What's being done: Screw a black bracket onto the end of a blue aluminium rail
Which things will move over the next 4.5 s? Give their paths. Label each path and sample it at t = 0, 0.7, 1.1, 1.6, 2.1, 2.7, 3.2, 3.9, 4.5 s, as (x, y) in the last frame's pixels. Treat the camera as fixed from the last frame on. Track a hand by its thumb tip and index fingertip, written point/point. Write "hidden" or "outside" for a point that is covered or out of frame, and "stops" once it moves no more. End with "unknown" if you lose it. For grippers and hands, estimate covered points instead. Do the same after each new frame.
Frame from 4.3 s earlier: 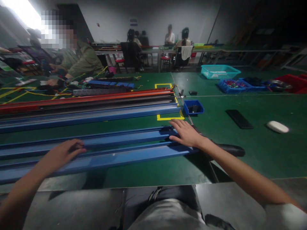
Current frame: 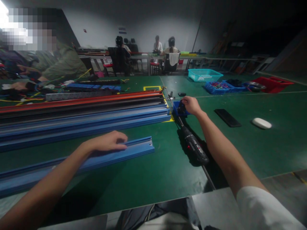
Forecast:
blue aluminium rail: (74, 165) (75, 164) (83, 163) (84, 162) (85, 162) (80, 162) (76, 160) (86, 154) (85, 154)
black bracket: (182, 109) (160, 124) (159, 129) (155, 124) (160, 133) (159, 132) (159, 131) (158, 121) (154, 132)
left hand: (128, 148)/(123, 148) (127, 146)/(121, 149) (125, 146)/(124, 146) (125, 147)/(119, 148) (125, 146)/(118, 149) (125, 146)/(117, 147) (125, 143)/(116, 144) (147, 138)/(140, 132) (147, 146)/(138, 137)
right hand: (183, 102)/(180, 102) (155, 121)/(157, 122) (159, 130)/(155, 129) (161, 126)/(153, 121) (162, 140)/(152, 131) (163, 140)/(152, 128) (162, 138)/(152, 127) (154, 118)/(155, 124) (155, 131)/(157, 132)

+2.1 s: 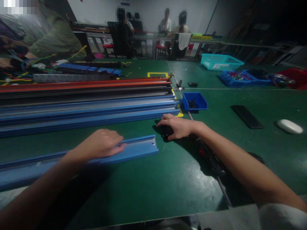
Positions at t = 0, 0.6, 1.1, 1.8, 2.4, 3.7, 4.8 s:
blue aluminium rail: (74, 162) (68, 162) (62, 160) (71, 157) (71, 157) (47, 162) (72, 156)
black bracket: (166, 130) (165, 130) (165, 129) (165, 117) (159, 130) (148, 136) (154, 136)
left hand: (124, 144)/(115, 146) (124, 144)/(115, 144) (124, 140)/(114, 141) (150, 137)/(142, 128) (150, 145)/(140, 133) (144, 149)/(137, 137) (150, 148)/(149, 134)
right hand: (168, 139)/(156, 127) (168, 139)/(157, 124) (169, 138)/(157, 123) (160, 113)/(161, 119) (161, 129)/(162, 129) (153, 132)/(150, 133) (155, 139)/(153, 135)

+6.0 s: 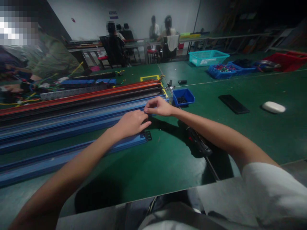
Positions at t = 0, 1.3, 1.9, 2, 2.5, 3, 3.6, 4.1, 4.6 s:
blue aluminium rail: (74, 157) (62, 159) stops
black cordless drill: (199, 142) (199, 142) (197, 141) (198, 142) (187, 136) (160, 126) (163, 122) (164, 122) (169, 123)
left hand: (150, 124)/(145, 123) (159, 133)/(163, 136) (161, 135)/(161, 139) (161, 134)/(160, 137) (125, 109)/(124, 119) (121, 110)/(123, 114) (126, 114)/(126, 116) (127, 116)/(127, 117) (129, 119)/(126, 119)
right hand: (144, 111)/(146, 112) (211, 144)/(203, 134) (211, 138)/(206, 135) (211, 137)/(205, 133) (186, 132)/(181, 122) (173, 129)/(164, 134) (174, 130)/(166, 132) (174, 130)/(167, 132) (176, 130)/(168, 135)

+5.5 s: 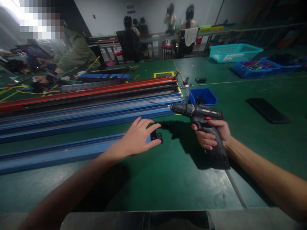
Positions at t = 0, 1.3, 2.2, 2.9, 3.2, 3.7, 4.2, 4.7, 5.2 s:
blue aluminium rail: (77, 152) (73, 146) (81, 144) (81, 145) (83, 145) (85, 144) stops
black bracket: (156, 136) (150, 134) stops
black cordless drill: (205, 118) (203, 117) (207, 123) (204, 127) (203, 127) (203, 127) (203, 127) (202, 128) (201, 132)
left hand: (160, 141)/(160, 127) (151, 140)/(151, 134) stops
right hand: (205, 123)/(196, 129) (202, 122)/(196, 128) (214, 133)/(205, 137) (210, 137)/(201, 141) (209, 137)/(201, 142) (208, 137)/(200, 141) (207, 138)/(200, 142) (207, 139)/(199, 144) (207, 144)/(198, 148)

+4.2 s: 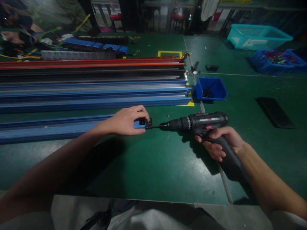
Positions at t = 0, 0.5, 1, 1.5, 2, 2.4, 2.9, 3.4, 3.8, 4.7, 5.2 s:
blue aluminium rail: (72, 128) (73, 128) (71, 129) (65, 130) (53, 133) (45, 136) (42, 137) (37, 138) (47, 137) (46, 136) (49, 136)
left hand: (145, 130)/(147, 123) (145, 130)/(147, 123) (145, 130)/(147, 123) (147, 133)/(152, 118) (145, 127)/(147, 124) (144, 121)/(143, 120) (141, 117)/(148, 114) (141, 117)/(152, 108) (142, 119)/(154, 111) (142, 119)/(153, 112) (142, 120)/(153, 113)
right hand: (209, 135)/(200, 139) (208, 136)/(199, 141) (207, 142)/(197, 145) (214, 137)/(203, 140) (212, 138)/(202, 142) (213, 136)/(202, 140) stops

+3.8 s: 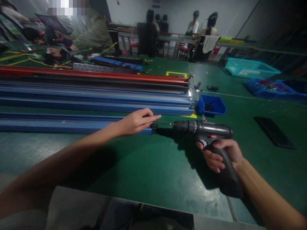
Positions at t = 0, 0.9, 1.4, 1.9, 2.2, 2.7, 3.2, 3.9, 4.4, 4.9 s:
blue aluminium rail: (77, 125) (76, 124) (77, 125) (76, 124) (80, 124) (83, 124) (89, 123) (91, 124) stops
left hand: (151, 123)/(163, 116) (151, 123)/(162, 117) (151, 123)/(161, 118) (150, 124)/(163, 116) (151, 125)/(163, 113) (152, 118)/(157, 115) (155, 123)/(156, 122) (153, 131)/(157, 121) (152, 131)/(157, 123) (153, 131)/(156, 124)

